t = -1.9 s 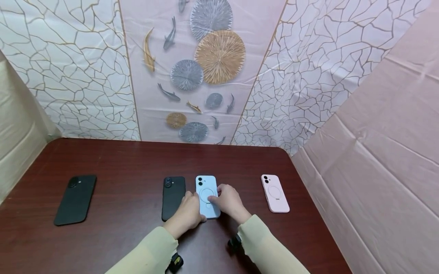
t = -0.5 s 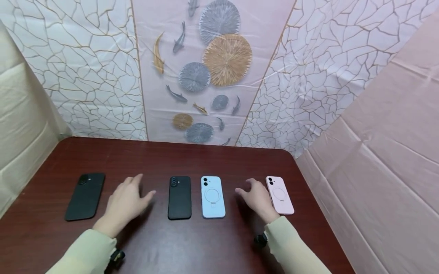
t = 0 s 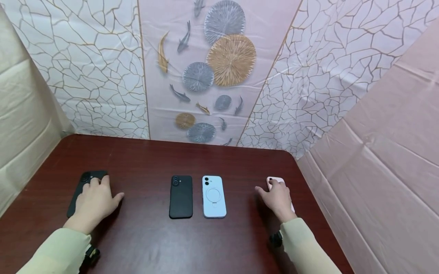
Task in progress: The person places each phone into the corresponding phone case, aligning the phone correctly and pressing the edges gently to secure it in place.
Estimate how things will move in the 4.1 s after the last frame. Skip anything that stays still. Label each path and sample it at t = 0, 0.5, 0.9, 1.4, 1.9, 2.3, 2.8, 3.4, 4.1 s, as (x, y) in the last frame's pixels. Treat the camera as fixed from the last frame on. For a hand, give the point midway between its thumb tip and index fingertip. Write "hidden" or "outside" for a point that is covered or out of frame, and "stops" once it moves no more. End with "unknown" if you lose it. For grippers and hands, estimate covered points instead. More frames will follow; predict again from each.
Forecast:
black phone: (86, 190) (89, 188) (90, 188) (92, 186) (92, 187) (98, 189) (98, 189) (98, 189) (105, 193)
left hand: (121, 185) (105, 191) (102, 191) (104, 194) (104, 191) (109, 189) (104, 189) (103, 187) (109, 186)
right hand: (267, 183) (275, 188) (277, 190) (277, 190) (277, 190) (279, 190) (280, 195) (283, 192) (286, 185)

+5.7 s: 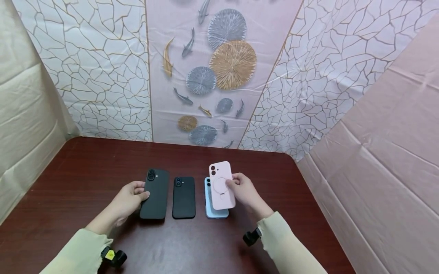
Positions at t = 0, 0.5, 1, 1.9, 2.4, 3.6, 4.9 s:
black phone: (155, 195) (167, 196) (170, 196) (170, 196) (170, 196) hidden hidden
pink phone case with ring stand: (222, 186) (200, 190) (189, 193) (185, 196) (183, 196) (182, 197) (183, 200)
left hand: (154, 188) (165, 190) (171, 189) (175, 189) (176, 190) (179, 189) (181, 192)
right hand: (232, 179) (210, 183) (199, 186) (196, 188) (195, 188) (196, 187) (198, 184)

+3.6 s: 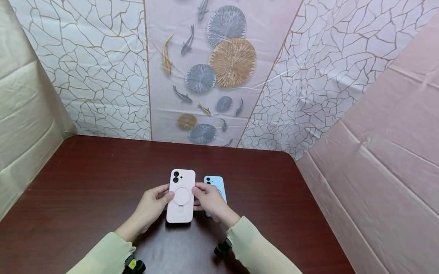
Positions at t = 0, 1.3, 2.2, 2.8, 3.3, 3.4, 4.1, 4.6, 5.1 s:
pink phone case with ring stand: (181, 196) (183, 199) (183, 202) (184, 203) (182, 205) (181, 207) stops

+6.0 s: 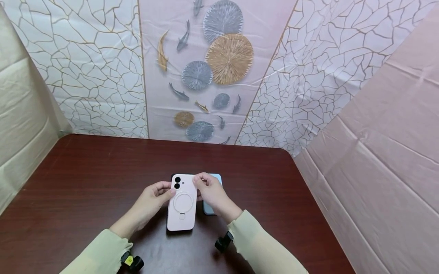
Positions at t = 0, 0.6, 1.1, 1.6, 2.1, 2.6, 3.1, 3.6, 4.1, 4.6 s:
pink phone case with ring stand: (183, 202) (182, 201) (182, 202) (187, 194) (185, 195) (185, 194) (187, 191) (187, 190) (185, 191) (183, 190)
left hand: (181, 187) (181, 190) (181, 191) (186, 196) (184, 197) (185, 197) (186, 200) (185, 203) (183, 205) (180, 198)
right hand: (197, 180) (197, 178) (195, 178) (202, 173) (200, 172) stops

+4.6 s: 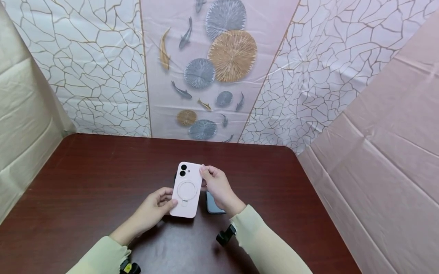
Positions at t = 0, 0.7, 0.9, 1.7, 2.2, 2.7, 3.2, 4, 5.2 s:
pink phone case with ring stand: (187, 190) (183, 190) (182, 188) (178, 184) (176, 183) (179, 180) (180, 179) (183, 187) (164, 197)
left hand: (183, 197) (181, 193) (180, 190) (176, 187) (174, 186) (178, 194) (179, 196) (180, 203) (164, 197)
right hand: (203, 169) (196, 176) (194, 183) (189, 193) (187, 199) (190, 195) (192, 193) (197, 180) (182, 188)

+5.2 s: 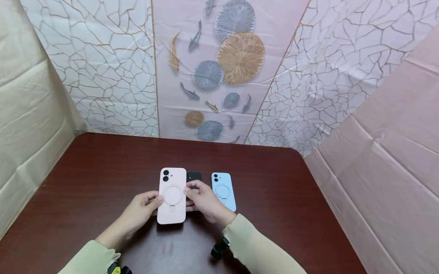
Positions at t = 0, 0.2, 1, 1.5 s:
pink phone case with ring stand: (172, 196) (170, 196) (157, 193) (154, 192)
left hand: (172, 196) (168, 192) (156, 190) (153, 190)
right hand: (189, 188) (188, 188) (171, 193) (168, 193)

